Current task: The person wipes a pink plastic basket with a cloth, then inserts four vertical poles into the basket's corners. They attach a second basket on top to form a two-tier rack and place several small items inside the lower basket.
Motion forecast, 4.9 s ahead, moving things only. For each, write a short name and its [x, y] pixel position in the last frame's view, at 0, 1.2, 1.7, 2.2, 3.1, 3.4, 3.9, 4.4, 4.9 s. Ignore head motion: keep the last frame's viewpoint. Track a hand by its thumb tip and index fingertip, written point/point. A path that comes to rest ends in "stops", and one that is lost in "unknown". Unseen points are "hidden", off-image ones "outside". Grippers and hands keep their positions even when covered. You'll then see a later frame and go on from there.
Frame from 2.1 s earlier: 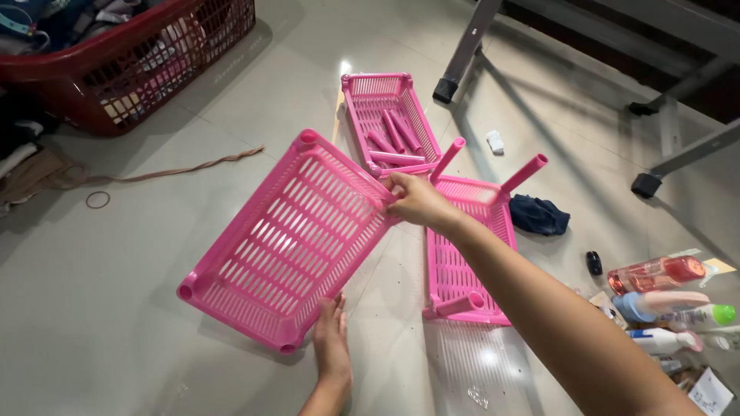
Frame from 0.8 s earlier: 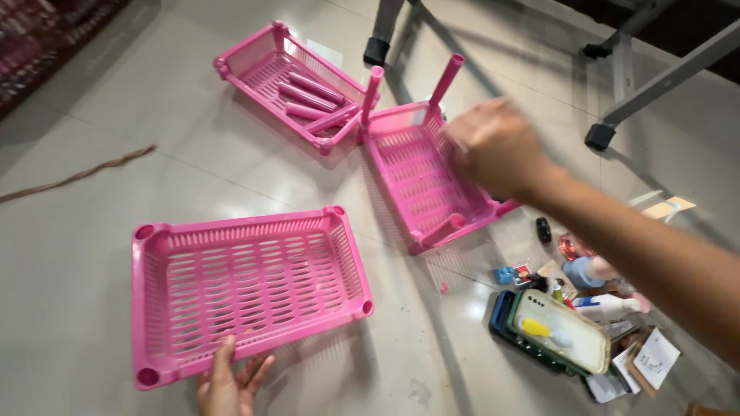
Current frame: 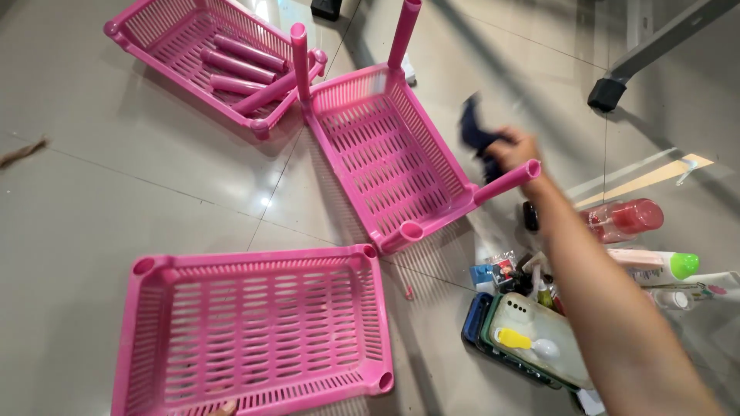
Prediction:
pink slotted plastic basket: [254, 335] [284, 356] [313, 362] [309, 366] [307, 361] [312, 359] [302, 355] [308, 363] [310, 363]
dark navy cloth: [479, 136] [170, 385] outside [302, 358] [243, 354] [313, 283] [338, 271] [203, 353] [176, 311]
left hand: [252, 385]/[235, 364] [167, 391]/[163, 376] [210, 398]/[192, 369] [209, 405]/[183, 360] [212, 399]/[188, 363] [213, 400]/[186, 358] [206, 398]/[187, 363] [210, 398]/[186, 359] [209, 402]/[190, 358]
right hand: [488, 148]/[485, 137] [209, 392]/[179, 367] [238, 415]/[211, 404] [315, 353]/[305, 338] [270, 364]/[248, 346] [324, 303]/[318, 277] [357, 301]/[344, 260] [259, 368]/[234, 335] [232, 328]/[214, 293]

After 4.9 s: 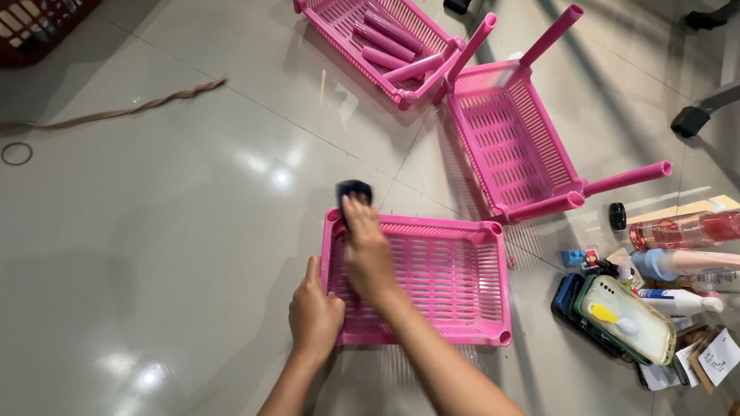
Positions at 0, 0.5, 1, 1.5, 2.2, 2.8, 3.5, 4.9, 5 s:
pink slotted plastic basket: [416, 280] [413, 281] [409, 269] [371, 228] [371, 232] [373, 232] [388, 241] [401, 256] [403, 254]
dark navy cloth: [354, 196] [311, 226] [317, 248] [379, 294] [385, 305] [467, 272] [343, 293] [460, 294] [493, 292]
left hand: [327, 294]/[314, 256] [329, 289]/[318, 263] [273, 257]/[314, 256] [303, 265]/[293, 257] [300, 269]/[293, 251] [301, 266]/[296, 253] [308, 254]/[302, 255] [325, 250]/[324, 272] [323, 255]/[324, 274]
right hand: [363, 234]/[355, 201] [335, 254]/[311, 225] [339, 288]/[314, 256] [377, 330]/[360, 305] [388, 326]/[374, 300] [449, 289]/[446, 256] [341, 279]/[333, 262] [457, 296]/[470, 280] [493, 287]/[511, 284]

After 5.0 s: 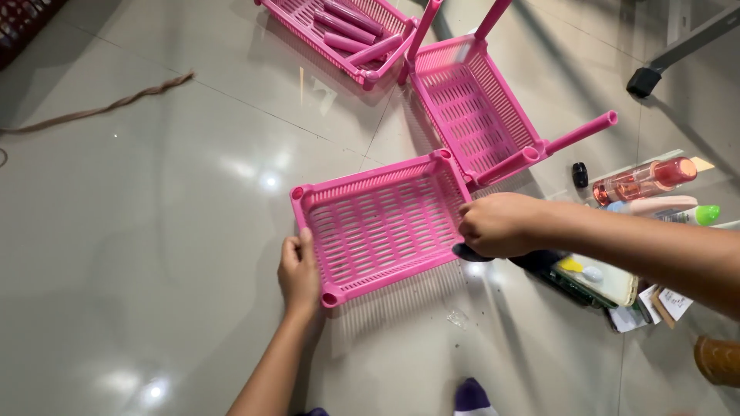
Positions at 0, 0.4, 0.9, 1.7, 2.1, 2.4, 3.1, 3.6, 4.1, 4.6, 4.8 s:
pink slotted plastic basket: [384, 226] [395, 218] [392, 204] [374, 188] [371, 195] stops
dark navy cloth: [468, 252] [347, 240] [345, 200] [449, 192] [418, 222] [441, 215] [430, 174] [423, 214] [427, 181] [471, 213] [468, 202]
left hand: [308, 232]/[311, 252] [319, 249]/[316, 262] [315, 227]/[312, 249] [338, 252]/[331, 205] [384, 243]/[382, 201] [373, 241]/[380, 205] [376, 239]/[382, 204] [379, 239]/[383, 203] stops
right hand: [468, 246]/[485, 243] [341, 233]/[331, 220] [352, 206]/[335, 199] [441, 175]/[426, 156] [429, 236]/[418, 220] [448, 231]/[437, 224] [422, 172]/[423, 162] [444, 225]/[446, 223] [434, 196]/[435, 192] [487, 182]/[496, 190] [471, 199]/[478, 194]

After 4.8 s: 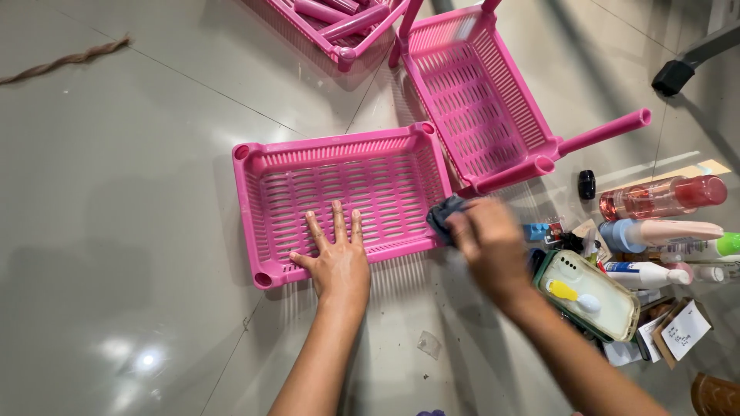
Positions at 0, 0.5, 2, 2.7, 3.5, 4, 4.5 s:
pink slotted plastic basket: [343, 202] [346, 201] [311, 209] [220, 164] [412, 125] [416, 126] [418, 125]
pink basket with four corner poles: [478, 102] [478, 102] [497, 125] [397, 181] [418, 192] stops
dark navy cloth: [449, 218] [469, 221] [474, 296] stops
left hand: [348, 255]/[354, 208] [349, 251]/[355, 207] [294, 255]/[292, 261] [251, 282]/[207, 255] [388, 180]/[372, 169] [396, 179]/[382, 163] [399, 183]/[386, 172]
right hand: [452, 217]/[461, 211] [480, 219]/[480, 215] [515, 199]/[509, 204] [467, 234]/[466, 194] [551, 211]/[532, 191] [545, 206]/[530, 185] [544, 210]/[516, 192]

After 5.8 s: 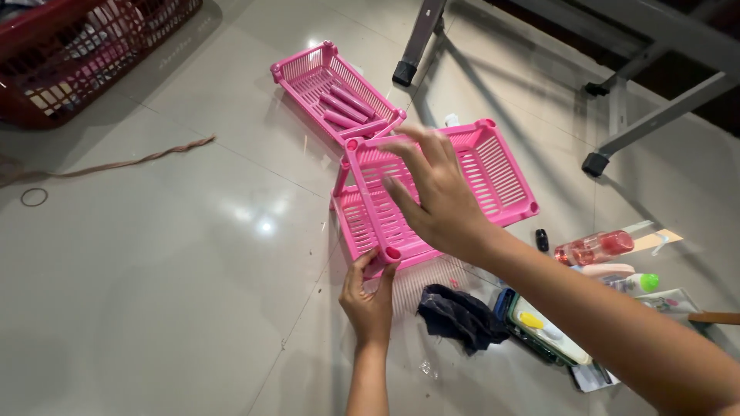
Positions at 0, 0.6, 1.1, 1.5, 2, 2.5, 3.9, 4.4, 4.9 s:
pink slotted plastic basket: [445, 187] [438, 191] [447, 189] [449, 190] [472, 180] [477, 180] [496, 188] [499, 195] [466, 173]
pink basket with four corner poles: [399, 222] [397, 224] [405, 218] [430, 224] [436, 212] [441, 210] [457, 214] [458, 214] [445, 222]
left hand: [395, 262]/[376, 249] [392, 263]/[377, 253] [378, 266]/[375, 253] [376, 227]/[367, 206] [425, 246]/[414, 230] [425, 256]/[417, 238] [438, 243]/[418, 231] [439, 254]/[429, 241] [398, 236]/[384, 223]
right hand: [389, 185]/[388, 153] [324, 207]/[323, 166] [361, 207]/[367, 169] [425, 258]/[407, 227] [461, 143]/[460, 110] [416, 205]/[434, 154] [440, 249]/[440, 223] [394, 203]/[390, 168] [445, 236]/[437, 203]

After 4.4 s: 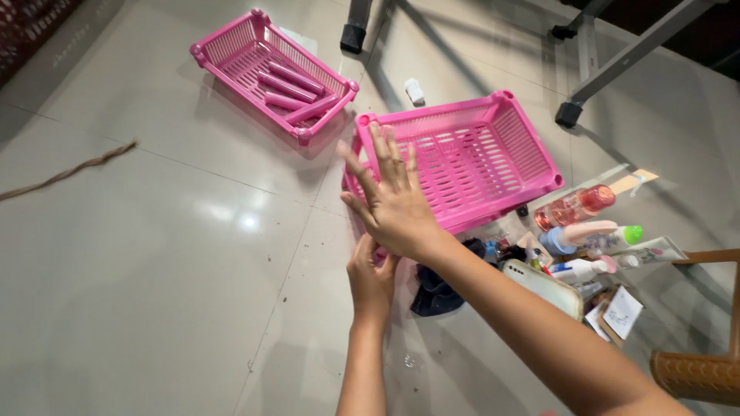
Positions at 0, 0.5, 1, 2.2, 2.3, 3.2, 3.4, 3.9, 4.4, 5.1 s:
pink slotted plastic basket: [457, 168] [421, 148] [420, 150] [430, 155] [424, 161] [390, 165] [391, 169] [364, 176] [367, 173] [379, 173]
pink basket with four corner poles: [414, 196] [401, 207] [393, 193] [392, 190] [383, 187] [380, 216] [378, 217] [360, 219] stops
left hand: [402, 241]/[390, 229] [353, 230]/[337, 218] [398, 238]/[386, 221] [403, 252]/[393, 232] [415, 257]/[404, 240] [299, 216]/[282, 224] [322, 205]/[306, 221] [280, 212]/[277, 209] [278, 210]/[279, 202] [322, 270]/[255, 262]
right hand: [340, 196]/[329, 157] [405, 221]/[392, 186] [428, 126]/[411, 102] [373, 201]/[380, 155] [389, 211]/[380, 161] [457, 173]/[451, 151] [478, 153]/[480, 148] [457, 159]/[449, 156] [458, 157]/[451, 152] [412, 105]/[412, 93]

